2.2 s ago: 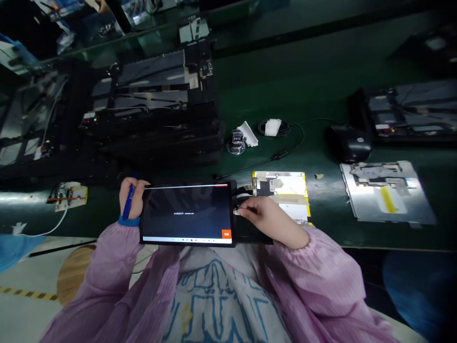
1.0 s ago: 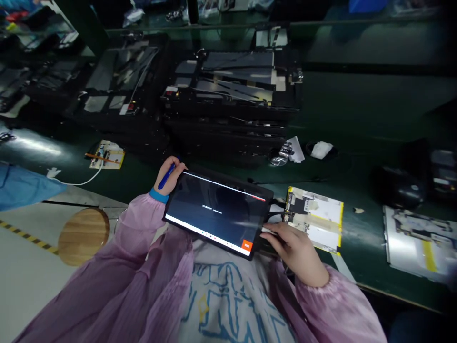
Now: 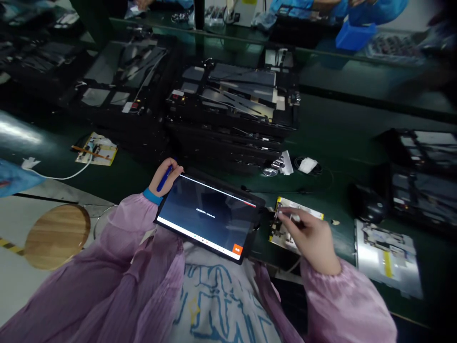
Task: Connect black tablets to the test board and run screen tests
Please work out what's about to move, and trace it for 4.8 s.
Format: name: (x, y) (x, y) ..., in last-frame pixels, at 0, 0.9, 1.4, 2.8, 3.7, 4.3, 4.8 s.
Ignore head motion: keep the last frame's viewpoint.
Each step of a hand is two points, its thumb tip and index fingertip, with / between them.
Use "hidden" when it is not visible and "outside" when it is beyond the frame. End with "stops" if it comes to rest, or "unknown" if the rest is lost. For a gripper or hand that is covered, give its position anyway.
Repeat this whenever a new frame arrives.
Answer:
right hand: (276, 216)/(274, 212) (258, 193)/(256, 189) (263, 192)/(261, 190) (258, 232)/(256, 232) (256, 239)/(253, 235) stops

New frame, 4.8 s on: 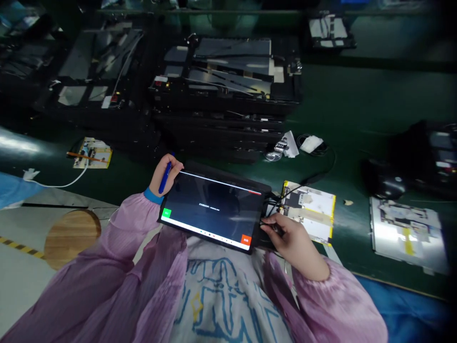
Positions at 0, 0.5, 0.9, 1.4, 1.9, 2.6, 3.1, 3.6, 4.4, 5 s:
black tablet: (211, 208) (210, 207) (211, 209) (212, 207) (218, 204) (220, 203) (219, 205) stops
blue pen: (166, 176) (162, 175) (162, 175) (157, 175) (156, 177) (158, 174) (159, 176) stops
black cable: (311, 180) (312, 179) (313, 179) (313, 179) (312, 178) (314, 176) (323, 174) (332, 172) (317, 192) (317, 192)
left hand: (185, 163)/(174, 168) (181, 162)/(174, 168) (180, 161)/(174, 168) (175, 161)/(172, 167) (179, 170)/(171, 170) (182, 170)/(173, 169) (181, 171)/(173, 170) (180, 174)/(172, 172) stops
right hand: (263, 225)/(263, 226) (261, 226)/(260, 223) (261, 227)/(259, 224) (264, 225)/(262, 222) (271, 225)/(273, 229) (272, 224)/(271, 222) unknown

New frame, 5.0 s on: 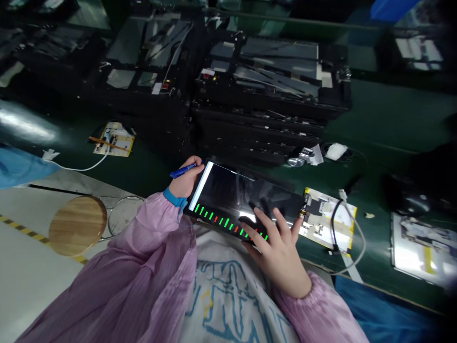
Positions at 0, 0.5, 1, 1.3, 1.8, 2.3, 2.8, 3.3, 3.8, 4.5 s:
black tablet: (243, 203) (243, 203) (240, 199) (242, 197) (244, 195) (245, 196) (244, 195) (245, 193) (245, 195) (257, 192)
left hand: (206, 167)/(198, 165) (206, 166)/(197, 165) (206, 163)/(196, 160) (205, 162)/(195, 159) (204, 161)/(195, 160) (205, 162)/(195, 160) (204, 162)/(195, 160) (206, 161)/(196, 159) (205, 162)/(196, 160) (201, 159)/(195, 158)
right hand: (245, 238)/(243, 227) (267, 232)/(304, 207) (253, 243)/(295, 216) (262, 235)/(301, 216) (271, 232)/(310, 215) (268, 234)/(305, 214) (269, 228)/(302, 206) (273, 228)/(306, 204) (279, 230)/(307, 205) (278, 231)/(322, 213)

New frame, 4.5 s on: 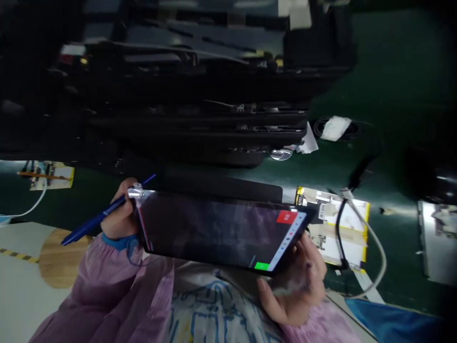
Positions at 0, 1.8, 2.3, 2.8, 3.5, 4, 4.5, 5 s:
black tablet: (218, 232) hidden (207, 217) (212, 222) (208, 223) (206, 222) (207, 224) (209, 226)
blue pen: (104, 213) hidden hidden (118, 196) (106, 202) (105, 202) stops

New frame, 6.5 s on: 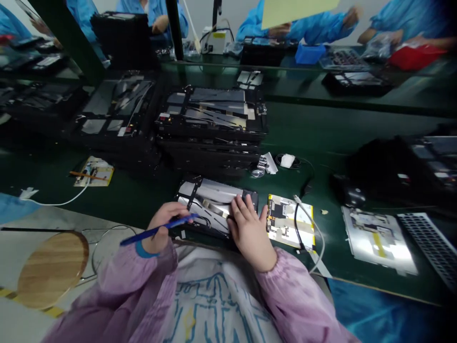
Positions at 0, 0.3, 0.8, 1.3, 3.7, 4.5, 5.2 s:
black tablet: (216, 208) (114, 109) stops
black tablet: (212, 111) (212, 111) (212, 111) (212, 111) (207, 121) (224, 210) (204, 215)
blue pen: (157, 230) (202, 219) (224, 220) (209, 214) (186, 202) (169, 207) (156, 211)
left hand: (169, 226)/(183, 214) (214, 210)/(216, 219) (239, 228)/(235, 229) (231, 216)/(226, 216) (199, 198)/(198, 205) unknown
right hand: (232, 220)/(228, 200) (244, 220)/(239, 222) (260, 168)/(258, 167) (252, 185)/(250, 187) (260, 101)/(256, 108) (280, 196)/(283, 177) (223, 218)/(226, 205)

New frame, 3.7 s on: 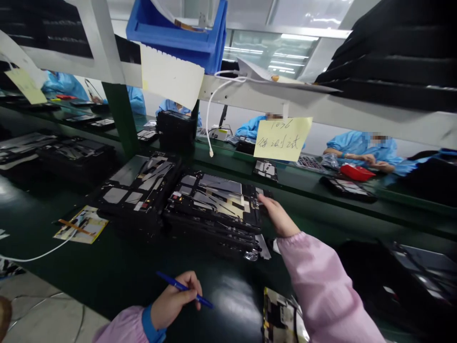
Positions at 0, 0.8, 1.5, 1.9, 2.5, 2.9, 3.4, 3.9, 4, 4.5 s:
black tablet: (216, 200) (227, 316) (197, 307) (194, 313) (195, 306) (203, 304) outside (217, 331) (210, 328) (201, 307)
blue pen: (184, 289) (163, 290) (145, 291) (136, 286) (136, 291) (118, 323) outside (134, 323) (138, 308) (160, 284)
right hand: (260, 194)/(257, 196) (287, 314)/(286, 281) (220, 318)/(224, 297) (217, 327)/(217, 323) (217, 321)/(220, 311) outside unknown

